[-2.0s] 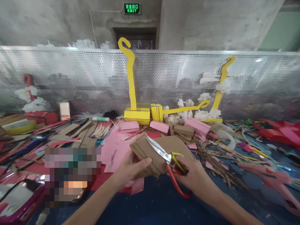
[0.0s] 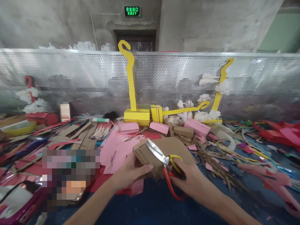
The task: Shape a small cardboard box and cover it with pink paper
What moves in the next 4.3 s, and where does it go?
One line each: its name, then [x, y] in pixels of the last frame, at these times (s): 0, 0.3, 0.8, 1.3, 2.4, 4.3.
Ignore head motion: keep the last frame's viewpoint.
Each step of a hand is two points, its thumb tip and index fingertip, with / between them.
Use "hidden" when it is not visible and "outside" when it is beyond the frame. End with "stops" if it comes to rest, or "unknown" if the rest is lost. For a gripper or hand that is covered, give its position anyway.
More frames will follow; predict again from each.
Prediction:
small brown cardboard box: [150, 159] [149, 160] [149, 160] [152, 165] [150, 161] [146, 154]
scissors with red and yellow handles: [166, 161] [166, 162] [168, 162] [168, 164] [163, 160] [172, 156]
left hand: [153, 166]/[153, 153] [152, 165]/[153, 153] [152, 162]/[152, 151] [159, 171]/[158, 156] [155, 160]/[153, 155] [141, 147]/[143, 148]
right hand: [170, 174]/[169, 171] [171, 174]/[171, 173] [171, 174]/[173, 170] [166, 180]/[170, 167] [162, 170]/[168, 167] unknown

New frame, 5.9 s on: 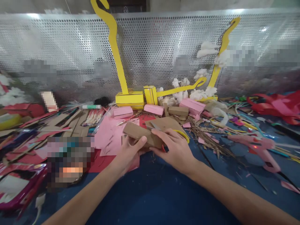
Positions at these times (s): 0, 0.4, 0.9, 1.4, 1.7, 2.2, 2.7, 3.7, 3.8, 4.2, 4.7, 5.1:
small brown cardboard box: [142, 136] [145, 135] [143, 132] [142, 136] [149, 136] [148, 134] [132, 125] [134, 127] stops
scissors with red and yellow handles: [163, 130] [165, 135] [174, 122] [168, 128] [170, 125] [167, 127] [163, 134] [166, 134] [166, 134] [164, 135] [161, 137] [164, 136]
left hand: [148, 136]/[144, 128] [149, 141]/[142, 124] [146, 139]/[140, 124] [138, 134]/[145, 131] [138, 137]/[148, 132] [149, 141]/[148, 132] [131, 125]/[129, 122] [134, 127]/[131, 125] [133, 127]/[131, 125] [132, 127]/[130, 123] [136, 129]/[133, 121] [137, 130]/[135, 125]
right hand: [153, 147]/[152, 132] [169, 144]/[167, 133] [179, 130]/[181, 125] [167, 139]/[174, 124] [166, 135]/[172, 125] [164, 137]/[166, 138] [163, 144]/[169, 132] [166, 142]/[174, 137] [165, 143]/[173, 139] [163, 144]/[169, 140] [166, 148]/[170, 146] [163, 147]/[169, 140]

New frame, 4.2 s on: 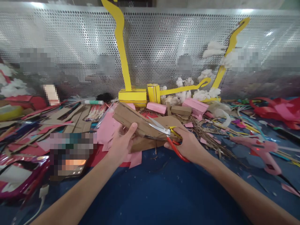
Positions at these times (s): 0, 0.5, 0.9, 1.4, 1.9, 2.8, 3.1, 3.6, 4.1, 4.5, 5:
small brown cardboard box: [139, 124] [139, 123] [140, 122] [140, 124] [141, 125] [140, 125] [142, 126] [145, 128] stops
left hand: [136, 123]/[133, 120] [140, 126]/[137, 118] [142, 127]/[138, 122] [143, 130]/[139, 123] [144, 128]/[140, 123] [145, 131]/[140, 125] [146, 131]/[141, 125] [150, 137]/[146, 128] stops
right hand: [165, 143]/[171, 138] [168, 146]/[172, 145] [166, 145]/[171, 139] [167, 146]/[169, 144] [168, 142]/[171, 141] [169, 144]/[168, 141] [167, 144]/[170, 139] [167, 147]/[165, 136] [167, 146]/[168, 144] [167, 146]/[169, 144] [165, 149]/[168, 141]

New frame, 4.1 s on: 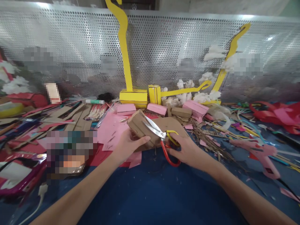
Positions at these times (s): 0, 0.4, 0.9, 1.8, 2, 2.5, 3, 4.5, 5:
small brown cardboard box: [145, 129] [145, 130] [145, 130] [147, 134] [147, 134] [150, 138] [149, 137] hidden [154, 152]
scissors with red and yellow handles: [163, 136] [163, 136] [164, 135] [163, 136] [163, 136] [165, 135] [163, 136] [167, 130] [168, 129]
left hand: [149, 137]/[145, 128] [149, 136]/[146, 128] [150, 138]/[148, 129] [153, 143]/[151, 130] [153, 143]/[151, 130] [154, 147]/[153, 132] [154, 146]/[152, 131] unknown
right hand: [167, 147]/[168, 145] [167, 147]/[169, 145] [165, 150]/[168, 142] [166, 147]/[170, 146] [167, 145]/[170, 146] [166, 149]/[167, 140] [166, 147]/[168, 145] [164, 146]/[161, 137] [161, 148]/[157, 142]

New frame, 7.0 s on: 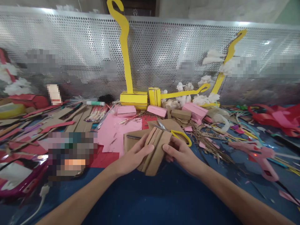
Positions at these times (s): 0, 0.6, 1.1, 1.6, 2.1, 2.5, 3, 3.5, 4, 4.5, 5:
left hand: [155, 144]/[157, 131] [151, 153]/[154, 132] [155, 144]/[155, 132] [151, 152]/[154, 132] [156, 144]/[156, 133] [156, 156]/[152, 133] [156, 146]/[158, 134] [158, 157]/[155, 134] [155, 148]/[152, 133] [152, 158]/[156, 133] [152, 155]/[154, 132]

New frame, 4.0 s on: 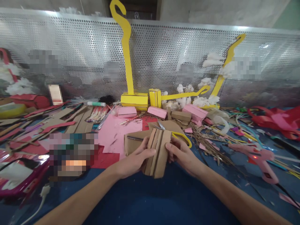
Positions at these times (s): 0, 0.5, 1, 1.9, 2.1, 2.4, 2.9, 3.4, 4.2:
left hand: [156, 149]/[153, 134] [152, 159]/[156, 134] [152, 156]/[154, 133] [155, 156]/[154, 132] [155, 152]/[153, 133] [152, 159]/[155, 133] [152, 154]/[153, 134] [153, 153]/[153, 134] [156, 146]/[155, 133]

